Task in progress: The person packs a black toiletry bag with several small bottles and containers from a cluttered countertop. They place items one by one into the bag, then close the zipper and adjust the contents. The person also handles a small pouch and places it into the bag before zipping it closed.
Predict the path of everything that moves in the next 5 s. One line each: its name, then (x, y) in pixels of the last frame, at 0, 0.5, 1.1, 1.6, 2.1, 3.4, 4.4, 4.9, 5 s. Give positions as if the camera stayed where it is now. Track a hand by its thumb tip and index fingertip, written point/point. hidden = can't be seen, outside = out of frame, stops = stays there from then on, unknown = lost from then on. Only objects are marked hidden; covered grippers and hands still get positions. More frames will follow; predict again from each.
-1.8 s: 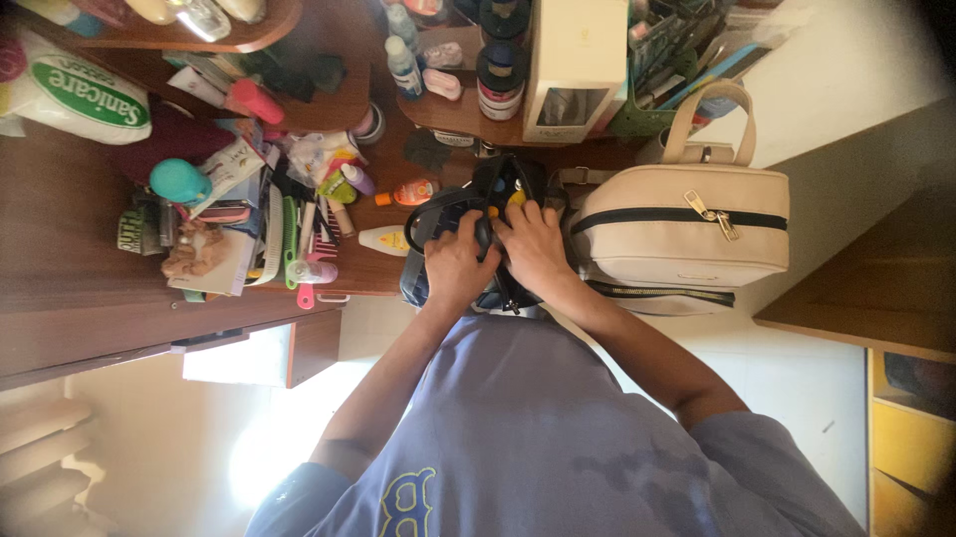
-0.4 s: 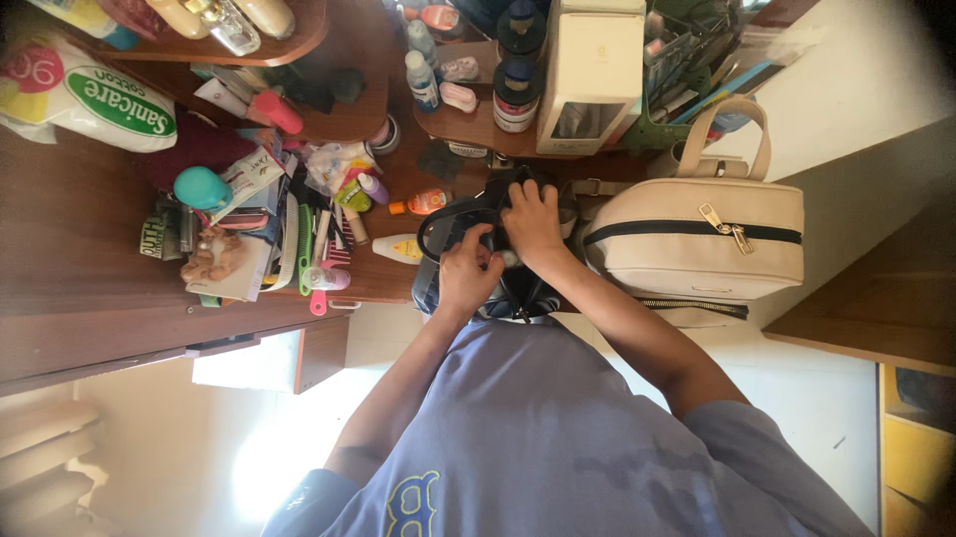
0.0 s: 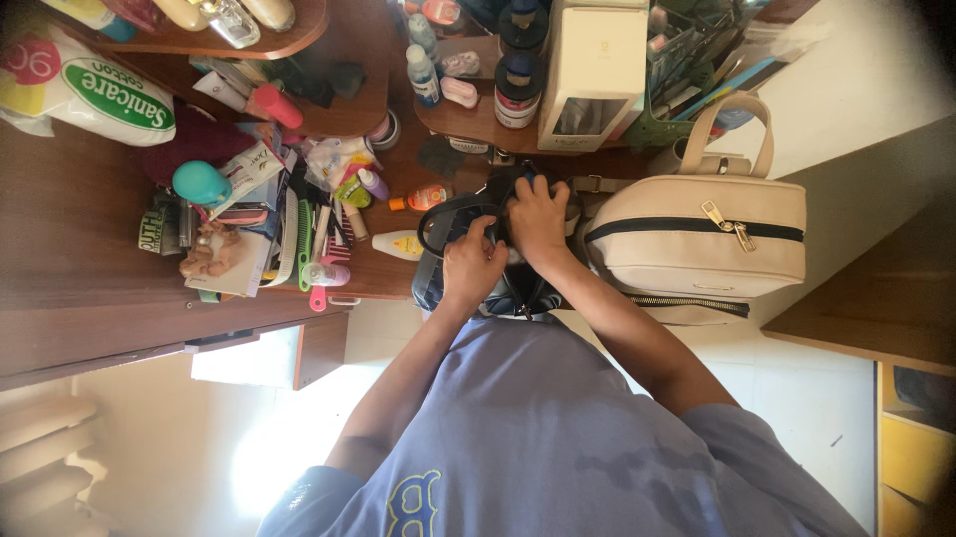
small orange bottle: (424, 198) (424, 198) (424, 198) (424, 198) (440, 186) (527, 271) hidden hidden hidden
left hand: (501, 245)/(493, 219) (501, 241)/(491, 215) (502, 244)/(496, 218) (415, 190)/(415, 172) (443, 208)/(428, 180) (530, 275)/(527, 255) (520, 276)/(506, 264) (499, 269)/(492, 259) (471, 261)/(465, 251)
right hand: (515, 211)/(516, 210) (528, 248)/(524, 230) (512, 241)/(516, 226) (492, 219)/(493, 196) (459, 221)/(464, 212) (546, 272)/(553, 246) (546, 271)/(548, 243) (510, 261)/(511, 233) (488, 262)/(487, 231)

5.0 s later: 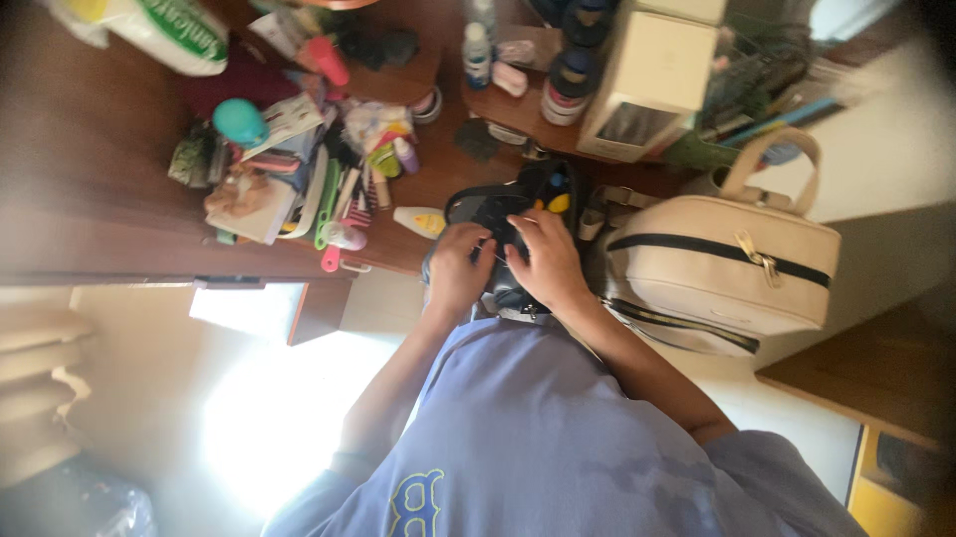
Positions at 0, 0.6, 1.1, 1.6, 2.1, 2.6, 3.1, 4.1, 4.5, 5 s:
white bottle with yellow label: (421, 221) (407, 208) (414, 216) (448, 194) (543, 256) (557, 276) (554, 279) (549, 285) (549, 285) hidden
left hand: (490, 245)/(486, 235) (407, 239)/(408, 234) (413, 228)/(412, 220) (446, 200)/(418, 164) (537, 267)/(534, 224) (550, 286)/(563, 267) (539, 280)/(550, 276) (540, 254)/(518, 221) (528, 245)/(523, 216) (518, 208)/(511, 179)
right hand: (507, 248)/(512, 217) (417, 230)/(416, 189) (422, 244)/(429, 206) (456, 220)/(461, 179) (568, 269)/(586, 235) (576, 273)/(587, 248) (579, 274)/(579, 260) (565, 268)/(573, 259) (570, 269)/(578, 236) (536, 228)/(552, 210)

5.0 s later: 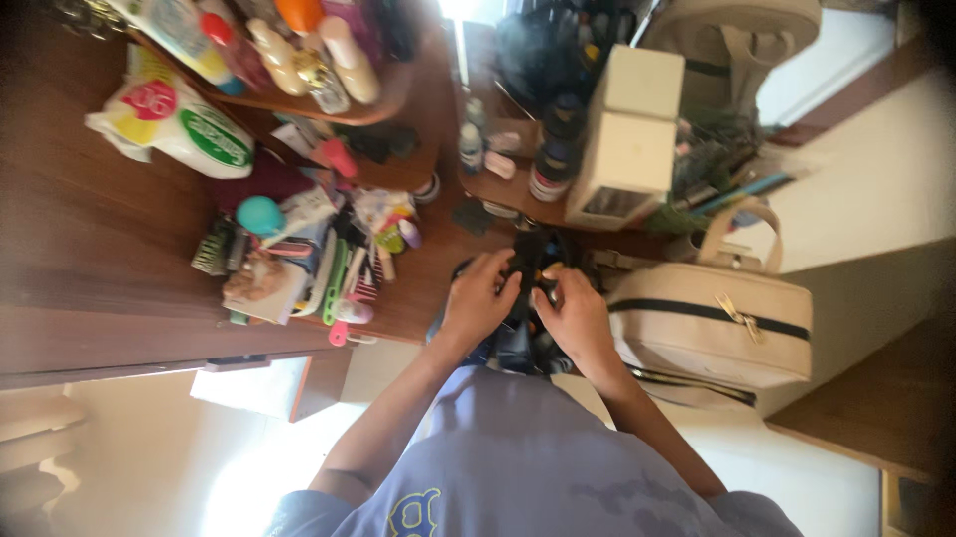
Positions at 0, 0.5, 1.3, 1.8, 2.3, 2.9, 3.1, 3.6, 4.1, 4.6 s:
beige bottle with pale pink cap: (351, 63) (351, 63) (398, 96) (509, 235) (564, 293) (565, 320) (561, 319) (566, 324) hidden hidden
left hand: (518, 277)/(510, 251) (351, 129)/(314, 99) (389, 137)/(349, 95) (515, 251)/(511, 211) (567, 299)/(565, 268) (566, 331)/(571, 306) (561, 328)/(567, 303) (566, 337)/(572, 316) (553, 342)/(551, 334) (536, 338)/(536, 338)
right hand: (535, 293)/(548, 276) (382, 122)/(401, 67) (384, 118)/(408, 81) (513, 266)/(553, 220) (580, 324)/(599, 290) (559, 359)/(574, 341) (547, 362)/(569, 352) (553, 383)/(559, 373) (559, 378)/(556, 367) (565, 325)/(568, 297)

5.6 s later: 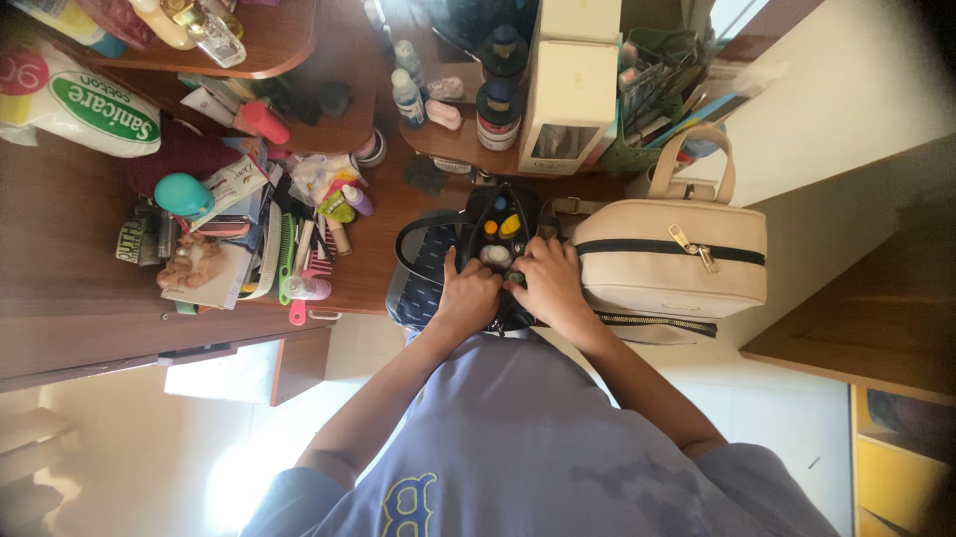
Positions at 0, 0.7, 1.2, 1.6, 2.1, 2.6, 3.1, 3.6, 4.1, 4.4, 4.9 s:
glass perfume bottle with gold cap: (211, 34) (211, 34) (211, 34) (229, 36) (338, 116) (472, 198) (508, 234) (523, 245) (533, 251) stops
left hand: (494, 292)/(494, 289) (355, 164)/(334, 143) (235, 63)/(185, 34) (240, 55)/(198, 25) (343, 130)/(306, 83) (477, 210)/(471, 176) (516, 242)/(508, 214) (534, 254)/(523, 228) (537, 264)/(537, 240) (538, 263)/(535, 246) (528, 249)/(530, 248)
right hand: (508, 287)/(515, 270) (387, 179)/(392, 145) (242, 67)/(238, 14) (241, 59)/(231, 22) (351, 141)/(352, 107) (495, 220)/(509, 192) (546, 253)/(551, 231) stops

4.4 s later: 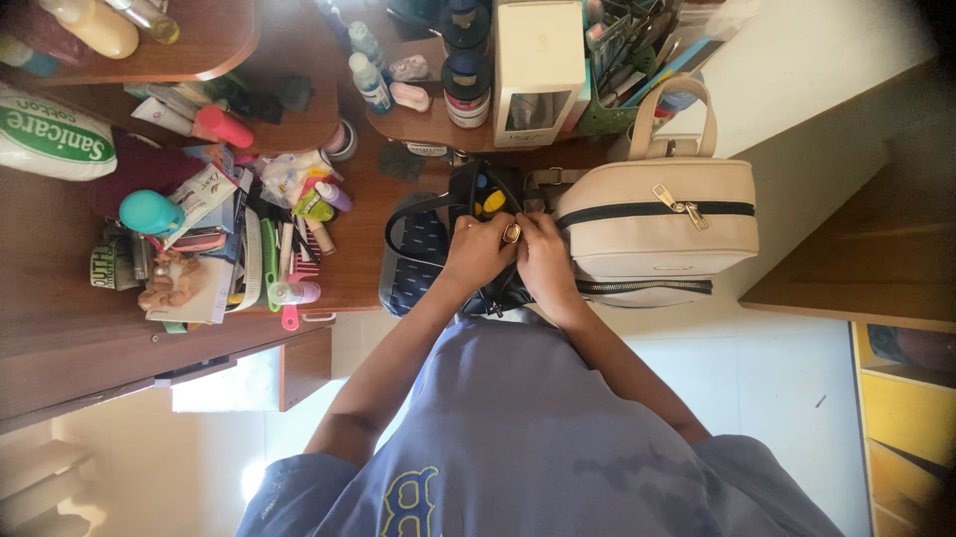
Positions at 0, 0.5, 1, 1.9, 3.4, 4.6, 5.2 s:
black toiletry bag: (456, 242) (456, 243) (457, 241) (450, 244) (426, 232) stops
glass perfume bottle with gold cap: (511, 233) (515, 233) (505, 232) (485, 230) hidden hidden hidden
small clear bottle with white cap: (154, 21) (154, 21) (154, 21) (154, 21) (154, 21) outside (191, 6)
left hand: (515, 245)/(511, 227) (505, 231)/(507, 230) (509, 236)/(509, 235) (440, 225)/(435, 224) (200, 115)/(165, 83) outside (92, 12)/outside
right hand: (524, 238)/(518, 214) (523, 238)/(519, 213) (523, 235)/(520, 210) (497, 218)/(499, 197) (214, 83)/(208, 37) (164, 11)/outside (181, 75)/(164, 2)

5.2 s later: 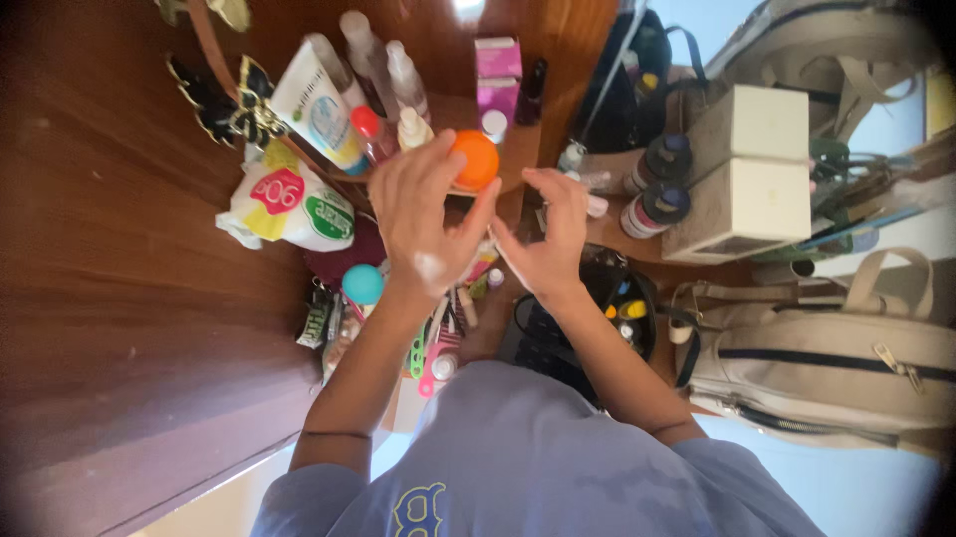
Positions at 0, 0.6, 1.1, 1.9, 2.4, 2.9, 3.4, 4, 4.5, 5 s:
black toiletry bag: (575, 325) (575, 325) (586, 354) (579, 347) (587, 351) (588, 361) (587, 363) (595, 363) (608, 371) (588, 359)
bottle with large round orange cap: (472, 160) (611, 304) (635, 339) hidden hidden hidden hidden (599, 307) stops
left hand: (490, 185)/(456, 159) (621, 323)/(612, 282) (641, 357)/(636, 321) (593, 353)/(610, 324) (597, 345)/(603, 318) (580, 343)/(574, 329) (585, 349)/(581, 334) (582, 366)/(568, 333) (582, 356)/(569, 335) (446, 243)/(428, 221)
right hand: (493, 218)/(529, 174) (598, 317)/(619, 285) (612, 355)/(618, 333) (601, 358)/(604, 325) (607, 359)/(608, 328) (590, 340)/(592, 336) (595, 314)/(595, 314) (589, 372)/(583, 361) (594, 343)/(594, 331) (473, 251)/(480, 222)

